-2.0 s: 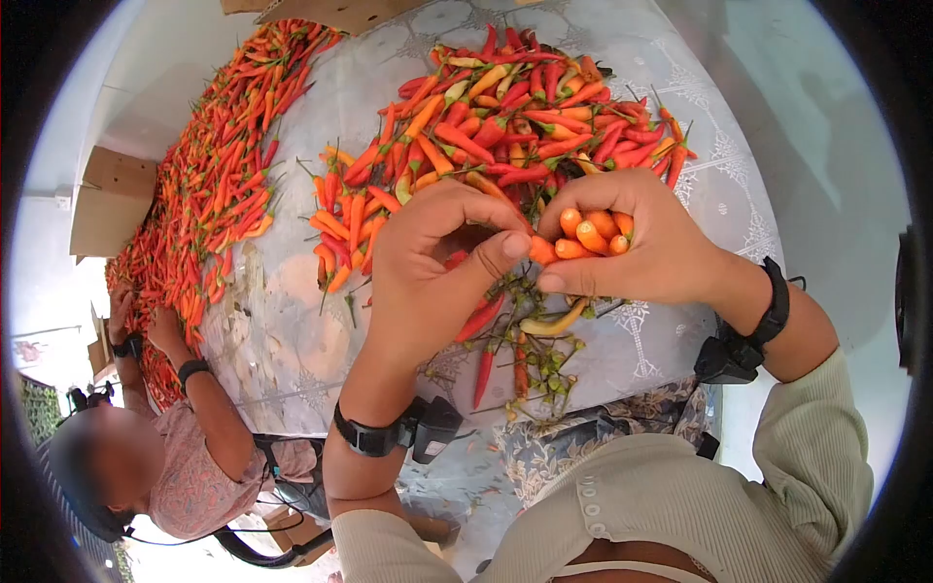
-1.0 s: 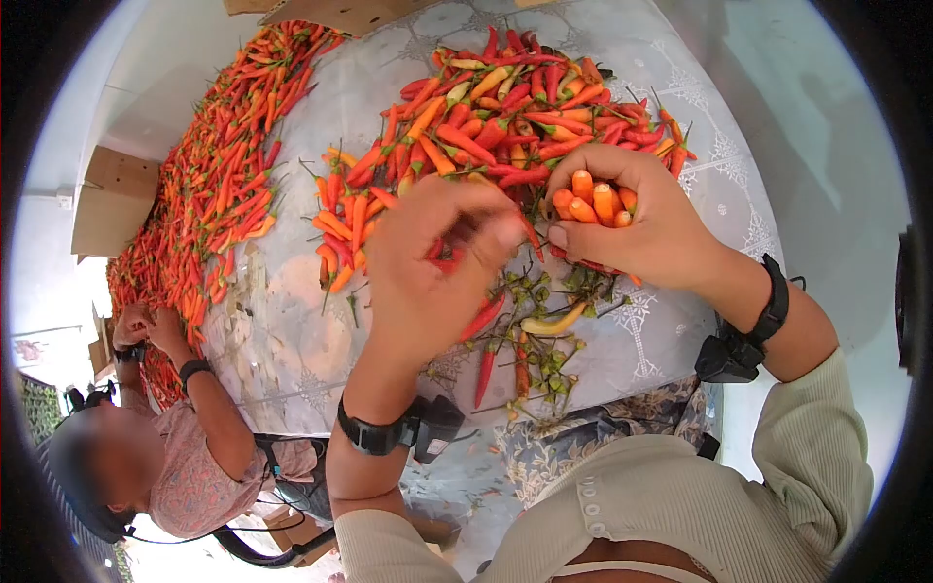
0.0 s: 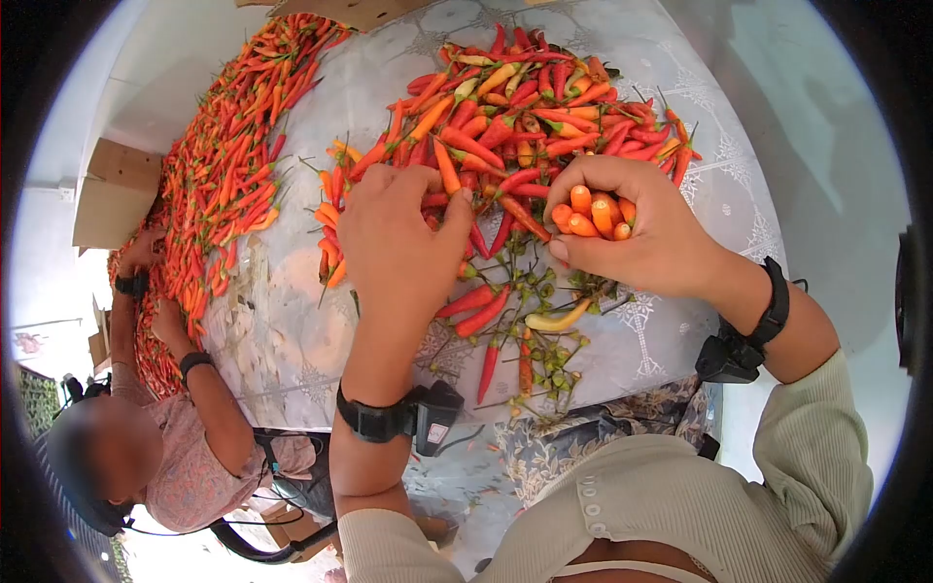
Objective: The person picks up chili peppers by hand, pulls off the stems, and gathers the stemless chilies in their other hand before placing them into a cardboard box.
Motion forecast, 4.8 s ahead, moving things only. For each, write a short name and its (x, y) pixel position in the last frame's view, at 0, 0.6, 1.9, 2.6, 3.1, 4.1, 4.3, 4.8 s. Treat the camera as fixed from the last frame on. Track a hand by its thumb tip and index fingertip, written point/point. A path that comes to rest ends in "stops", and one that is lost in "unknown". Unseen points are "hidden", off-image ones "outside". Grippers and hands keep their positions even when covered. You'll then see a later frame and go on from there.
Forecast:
bunch of stemless orange chilies: (593, 214) (607, 195) (601, 249) (610, 195) (612, 199) (600, 273) (603, 280) (602, 266)
orange chili pepper: (448, 169) (548, 214) (554, 270) (582, 195) (584, 196) hidden hidden hidden
red-orange chili pepper: hidden hidden hidden hidden (436, 147) (553, 277) (556, 288) (556, 287)
left hand: (457, 197)/(432, 189) (534, 236)/(529, 208) (541, 314)/(519, 304) (393, 202)/(368, 231) (434, 182)/(419, 178) (557, 290)/(528, 285) (556, 304)/(529, 300) (549, 339)/(535, 330)
right hand: (559, 251)/(561, 222) (564, 218)/(575, 186) (560, 295)/(560, 262) (562, 224)/(580, 203) (563, 227)/(570, 201) (572, 285)/(567, 260) (568, 305)/(570, 272) (562, 302)/(563, 277)

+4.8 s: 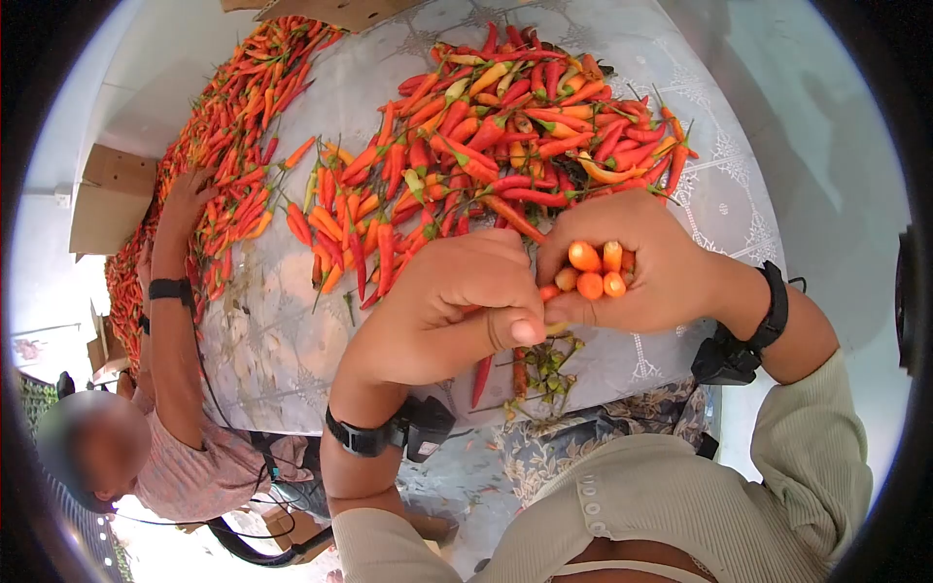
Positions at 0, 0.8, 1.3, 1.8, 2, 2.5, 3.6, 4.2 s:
bunch of stemless orange chilies: (596, 271) (590, 211) (608, 177) (601, 211) (599, 210) (610, 175) (599, 232) (615, 170)
red-orange chili pepper: (550, 293) (558, 224) (574, 185) (571, 234) (568, 230) (578, 187) hidden hidden
slender orange chili with a blemished tip: hidden hidden (526, 213) (523, 234) (512, 249) (493, 249) stops
small red-orange chili pepper: hidden hidden hidden hidden hidden (420, 162) (546, 231) (565, 178)
left hand: (542, 346)/(528, 338) (461, 161)/(439, 169) (498, 220)/(490, 187) (487, 211)/(480, 204) (475, 219)/(469, 229) (430, 172)/(425, 148) (517, 226)/(520, 215) (468, 210)/(476, 208)
right hand: (556, 308)/(557, 282) (549, 250)/(552, 216) (551, 224)/(567, 192) (550, 283)/(563, 227) (545, 276)/(564, 226) (548, 209)/(580, 183) (562, 254)/(581, 218) (563, 203)/(561, 166)

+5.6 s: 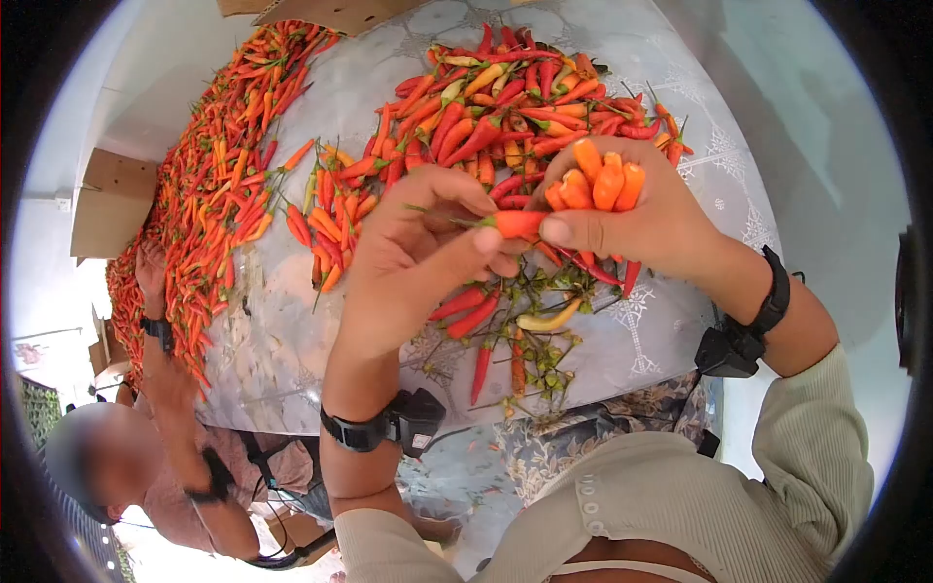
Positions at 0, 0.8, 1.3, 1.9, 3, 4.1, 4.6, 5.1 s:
bunch of stemless orange chilies: (598, 181) (591, 231) (596, 270) (597, 309) (610, 171) (602, 187) (593, 204) (594, 208)
plump red-orange chili pepper: (520, 224) (544, 269) (552, 313) (561, 353) (582, 188) (549, 211) (551, 229) (550, 227)
long bright orange chili pepper: hidden hidden hidden hidden hidden (557, 255) (536, 251) (534, 247)
left hand: (481, 228)/(482, 195) (521, 262)/(519, 239) (531, 300)/(532, 291) (508, 338)/(495, 325) (373, 212)/(354, 216) (508, 225)/(505, 210) (512, 232)/(499, 223) (511, 223)/(491, 224)
right hand: (544, 237)/(558, 201) (553, 301)/(553, 246) (571, 346)/(558, 295) (584, 367)/(561, 335) (582, 149)/(556, 165) (551, 230)/(548, 223) (547, 272)/(573, 258) (539, 273)/(549, 220)

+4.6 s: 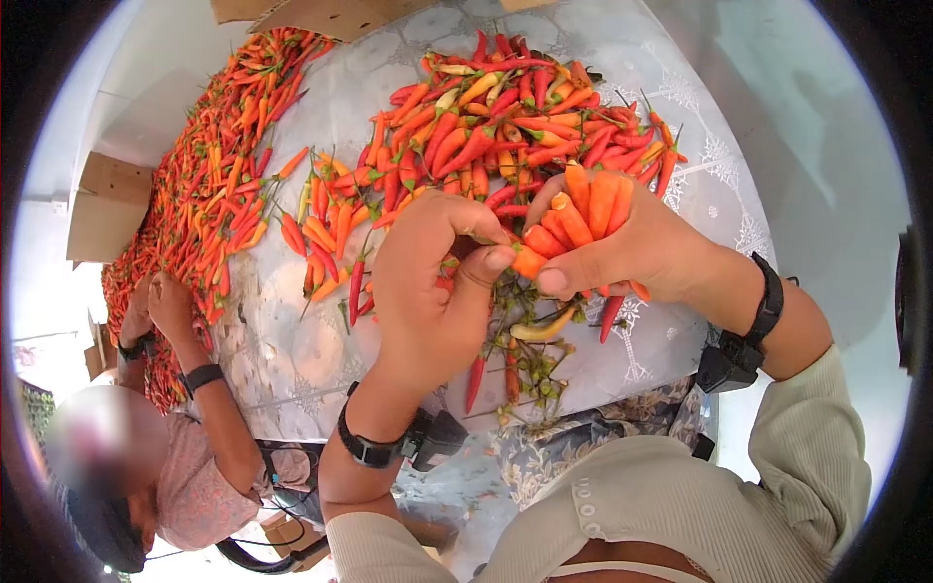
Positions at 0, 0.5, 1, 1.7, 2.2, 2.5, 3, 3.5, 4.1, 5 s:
bunch of stemless orange chilies: (586, 213) (588, 216) (594, 228) (602, 233) (613, 189) (624, 156) (538, 9) outside hidden hidden
plump red-orange chili pepper: (544, 240) (543, 238) (547, 255) (556, 261) (574, 205) hidden hidden hidden hidden hidden
long bright orange chili pepper: (529, 262) (527, 258) (531, 273) (537, 282) (553, 225) hidden hidden hidden hidden hidden
left hand: (506, 243)/(493, 235) (505, 235)/(485, 235) (518, 258)/(508, 261) (508, 253)/(512, 259) (498, 270)/(496, 266) (533, 278)/(528, 266) (566, 330)/(549, 317) (560, 340)/(546, 323) (334, 188)/(319, 178) (379, 156)/(379, 119)
right hand: (540, 283)/(566, 268) (532, 284)/(542, 231) (543, 304)/(543, 245) (553, 318)/(551, 246) (570, 255)/(564, 196) (603, 157)/(575, 152) outside unknown

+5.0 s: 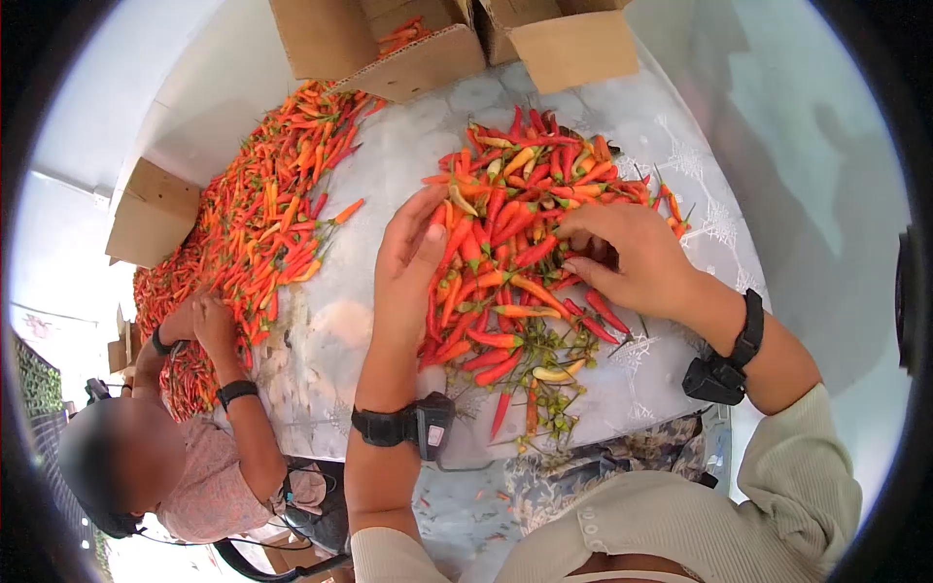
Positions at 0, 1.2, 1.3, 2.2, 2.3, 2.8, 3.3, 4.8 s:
thick red-orange chili pepper: hidden hidden hidden (520, 265) (520, 258) (522, 278) (521, 288) (565, 247)
left hand: (436, 223)/(434, 189) (475, 263)/(462, 251) (465, 259)/(456, 247) (509, 281)/(491, 260) (505, 280)/(488, 259) (506, 284)/(492, 281) (502, 295)/(490, 301) (478, 265)/(478, 245)
right hand: (580, 261)/(573, 237) (562, 257)/(547, 238) (523, 267)/(504, 247) (530, 278)/(516, 249) (525, 274)/(514, 245) (520, 295)/(512, 264) (516, 307)/(509, 279) (524, 257)/(521, 237)

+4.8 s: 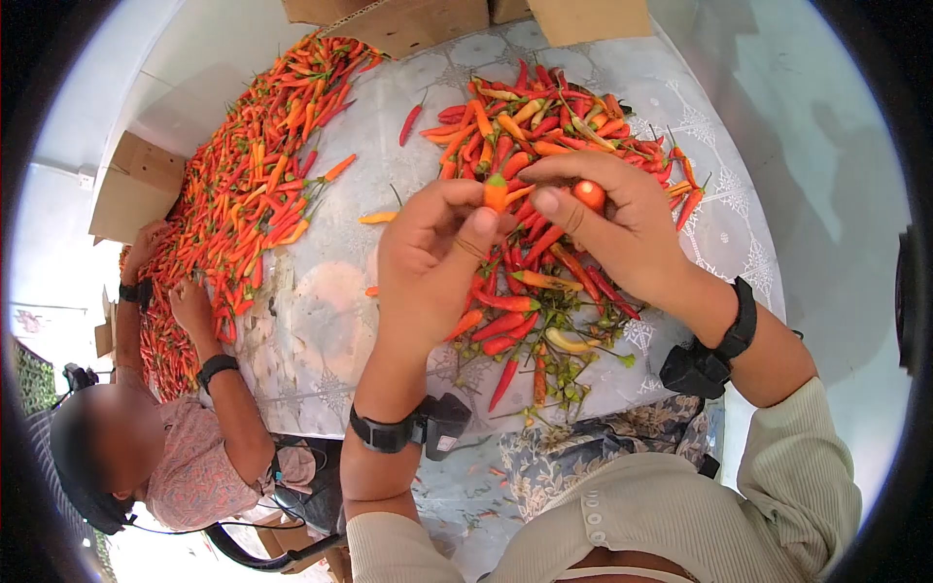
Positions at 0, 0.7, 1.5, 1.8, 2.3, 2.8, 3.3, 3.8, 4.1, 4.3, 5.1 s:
thick red-orange chili pepper: (588, 194) (579, 211) (565, 238) (563, 244) (595, 186) (612, 184) (611, 185) (592, 217) (591, 215) (591, 222) (578, 245)
small orange chili pepper: (494, 195) (529, 217) (532, 245) (530, 254) (557, 178) (583, 170) (588, 165) (566, 211) (562, 203) (560, 212) (551, 240)
slender yellow chili pepper: (379, 217) (379, 217) (379, 217) (379, 217) (379, 217) (386, 218) (452, 218) (522, 242) (528, 232) (554, 236) (524, 251)
left hand: (488, 210)/(487, 191) (517, 229)/(497, 205) (519, 240)/(500, 234) (515, 248)/(500, 242) (491, 311)/(490, 284) (392, 228)/(391, 207) (447, 199)/(449, 182) (513, 240)/(495, 206) (507, 224)/(490, 206) (501, 219)/(482, 186) (514, 249)/(504, 240)
right hand: (542, 201)/(537, 182) (531, 239)/(535, 210) (520, 270)/(523, 243) (525, 277)/(529, 253) (551, 187)/(545, 178) (552, 174)/(560, 163) (556, 171)/(547, 155) (527, 244)/(527, 227) (533, 221)/(536, 210) (539, 223)/(528, 223) (523, 268)/(527, 244)

